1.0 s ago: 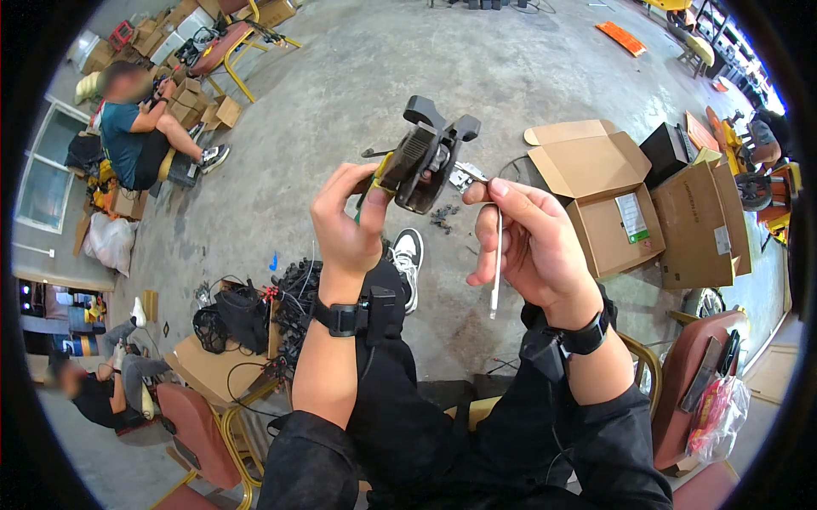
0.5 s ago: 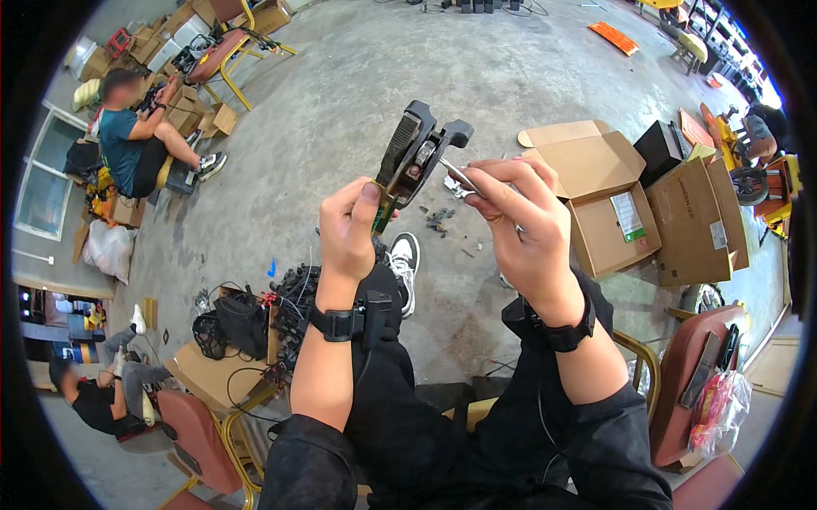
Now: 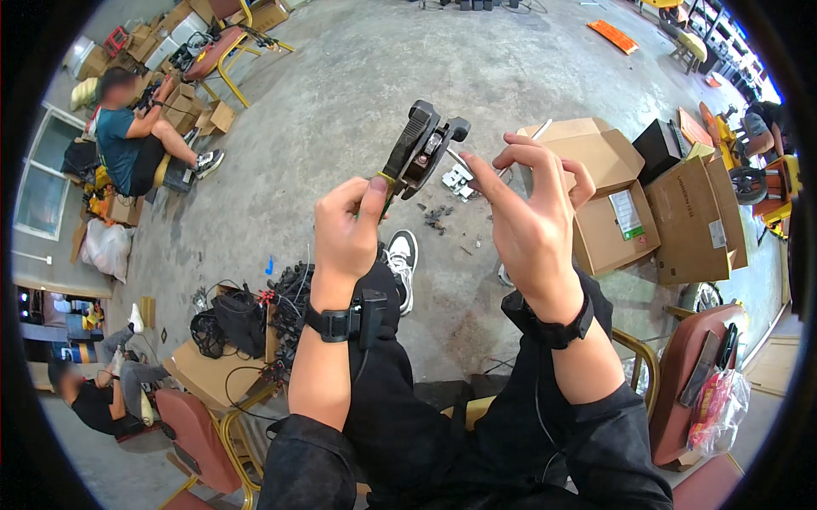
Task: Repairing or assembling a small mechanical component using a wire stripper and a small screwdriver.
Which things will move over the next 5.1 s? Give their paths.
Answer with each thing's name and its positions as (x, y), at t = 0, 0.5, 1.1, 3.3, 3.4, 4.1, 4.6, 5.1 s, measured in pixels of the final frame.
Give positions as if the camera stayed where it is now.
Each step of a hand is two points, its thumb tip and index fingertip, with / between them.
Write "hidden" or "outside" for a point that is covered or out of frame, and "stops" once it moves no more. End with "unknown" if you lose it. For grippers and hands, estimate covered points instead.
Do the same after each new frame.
black mechanical component with cable: (423, 148) (432, 144) (433, 156) (431, 155) (431, 155) (426, 176) (408, 265) (411, 283)
silver L-shaped hex key: (498, 175) (484, 163) (481, 164) (480, 173) (483, 175) (486, 183) (503, 237) (521, 212)
yellow and green handled tool: (384, 194) (383, 196) (379, 199) (382, 187) (382, 187) (375, 197) (354, 248) (357, 247)
left hand: (377, 180)/(386, 193) (394, 186)/(399, 177) (398, 189)/(400, 181) (390, 183)/(396, 181) (392, 184)/(395, 177) (393, 204)/(377, 170) (357, 279)/(374, 194) (372, 268)/(374, 196)
right hand: (504, 196)/(469, 162) (484, 179)/(474, 159) (486, 174)/(469, 174) (490, 174)/(460, 186) (493, 173)/(462, 187) (493, 191)/(469, 198) (469, 308)/(463, 284) (458, 303)/(448, 288)

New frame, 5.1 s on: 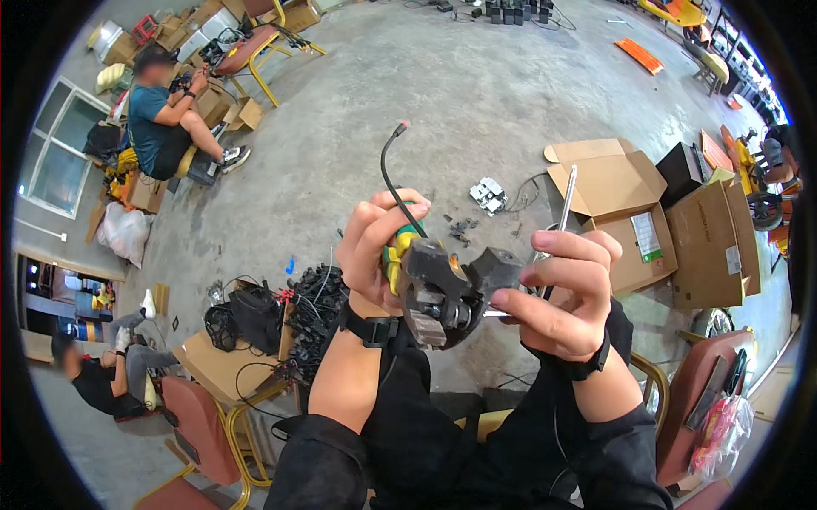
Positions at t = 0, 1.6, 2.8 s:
black mechanical component with cable: (449, 291) (460, 167) (476, 169)
silver L-shaped hex key: (560, 229) (531, 183) (518, 232)
yellow and green handled tool: (398, 252) (421, 220) (430, 193)
left hand: (414, 274)/(417, 204) (422, 187)/(439, 204) (441, 190)/(442, 192)
right hand: (493, 313)/(489, 297) (534, 209)/(517, 179) (536, 180)/(504, 194)

